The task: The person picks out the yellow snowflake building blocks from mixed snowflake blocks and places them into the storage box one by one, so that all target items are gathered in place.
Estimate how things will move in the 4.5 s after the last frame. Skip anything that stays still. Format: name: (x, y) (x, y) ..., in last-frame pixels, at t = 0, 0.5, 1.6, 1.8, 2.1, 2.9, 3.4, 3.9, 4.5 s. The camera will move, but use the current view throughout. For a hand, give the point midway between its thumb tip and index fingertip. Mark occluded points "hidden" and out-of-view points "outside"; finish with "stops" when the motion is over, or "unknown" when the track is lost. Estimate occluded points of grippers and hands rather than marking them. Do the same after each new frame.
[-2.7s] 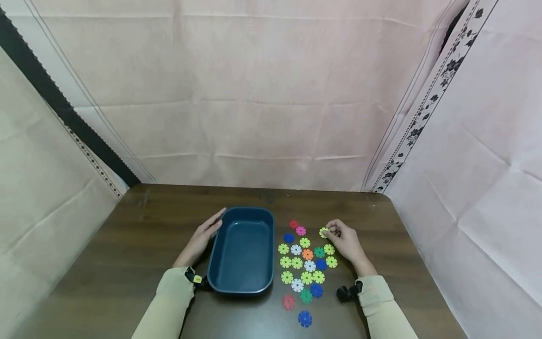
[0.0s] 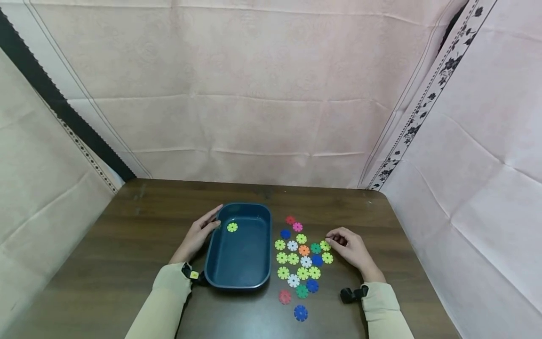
yellow snowflake block: (324, 246) (325, 245) (327, 240) (328, 238) (312, 227) (245, 225) stops
right hand: (325, 240) (323, 244) (326, 236) (326, 233) (310, 223) (241, 221) (241, 220) (239, 219) (238, 214)

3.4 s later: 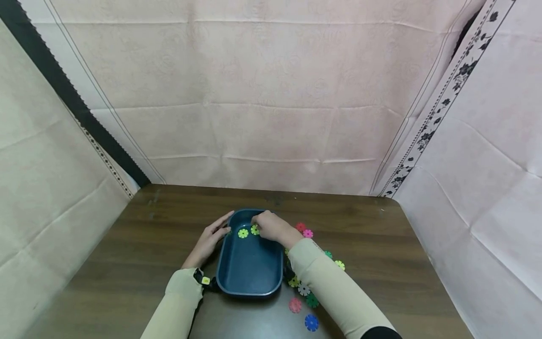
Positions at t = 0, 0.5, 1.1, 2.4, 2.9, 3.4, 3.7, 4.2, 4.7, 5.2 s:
yellow snowflake block: (290, 251) (290, 251) (290, 251) (290, 251) (290, 251) (291, 249) (292, 249) (293, 245) (294, 244) (295, 240)
right hand: (251, 226) (249, 224) (249, 220) (302, 238) (288, 249) (289, 250) (289, 250) (292, 245) (293, 243) (294, 238)

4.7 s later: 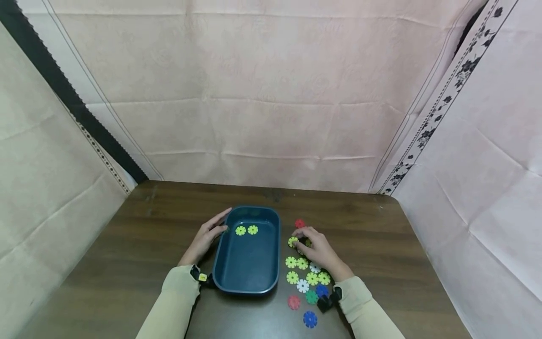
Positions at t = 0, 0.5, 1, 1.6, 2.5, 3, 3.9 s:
yellow snowflake block: (293, 242) (294, 238) (289, 229) (273, 221) (264, 231) stops
right hand: (291, 241) (292, 236) (288, 227) (271, 219) (257, 229) (255, 225) (276, 225)

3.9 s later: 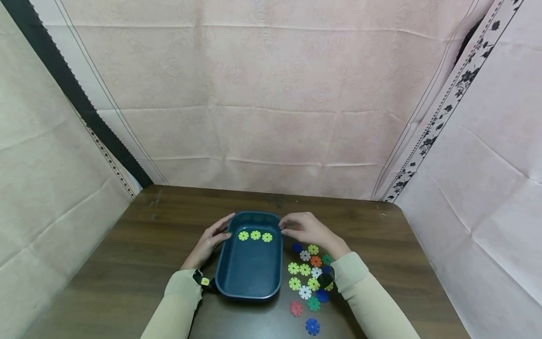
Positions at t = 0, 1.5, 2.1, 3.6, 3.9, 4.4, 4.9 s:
yellow snowflake block: (313, 249) (313, 249) (314, 248) (316, 247) (316, 246) (295, 238) (255, 237)
right hand: (279, 230) (313, 246) (312, 248) (313, 246) (314, 245) (294, 235) (253, 234)

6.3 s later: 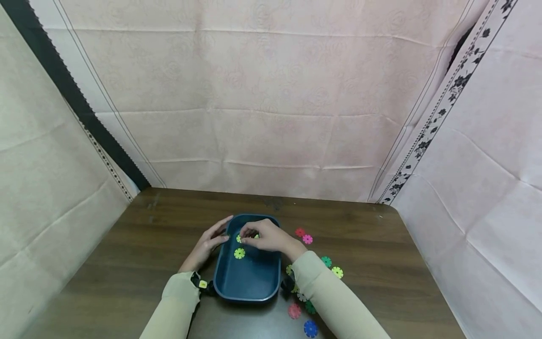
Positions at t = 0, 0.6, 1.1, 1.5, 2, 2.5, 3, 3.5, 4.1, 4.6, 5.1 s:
yellow snowflake block: (337, 272) (337, 272) (337, 272) (337, 272) (337, 272) (337, 271) (338, 270) (341, 264) (341, 264) (333, 258) (278, 243)
right hand: (239, 239) (250, 238) (271, 238) (302, 239) (336, 258) (336, 272) (336, 271) (339, 263) (339, 262) (331, 255) (276, 243)

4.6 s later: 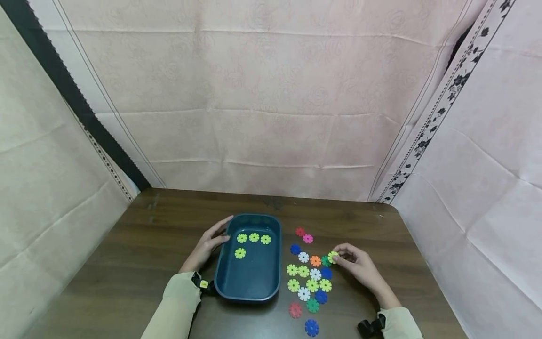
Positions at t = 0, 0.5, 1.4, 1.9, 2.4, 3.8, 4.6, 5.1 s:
yellow snowflake block: (333, 257) (278, 243) (255, 253) stops
right hand: (331, 255) (276, 242) (249, 251) (249, 250) (248, 249) (256, 236) (318, 251) (330, 281)

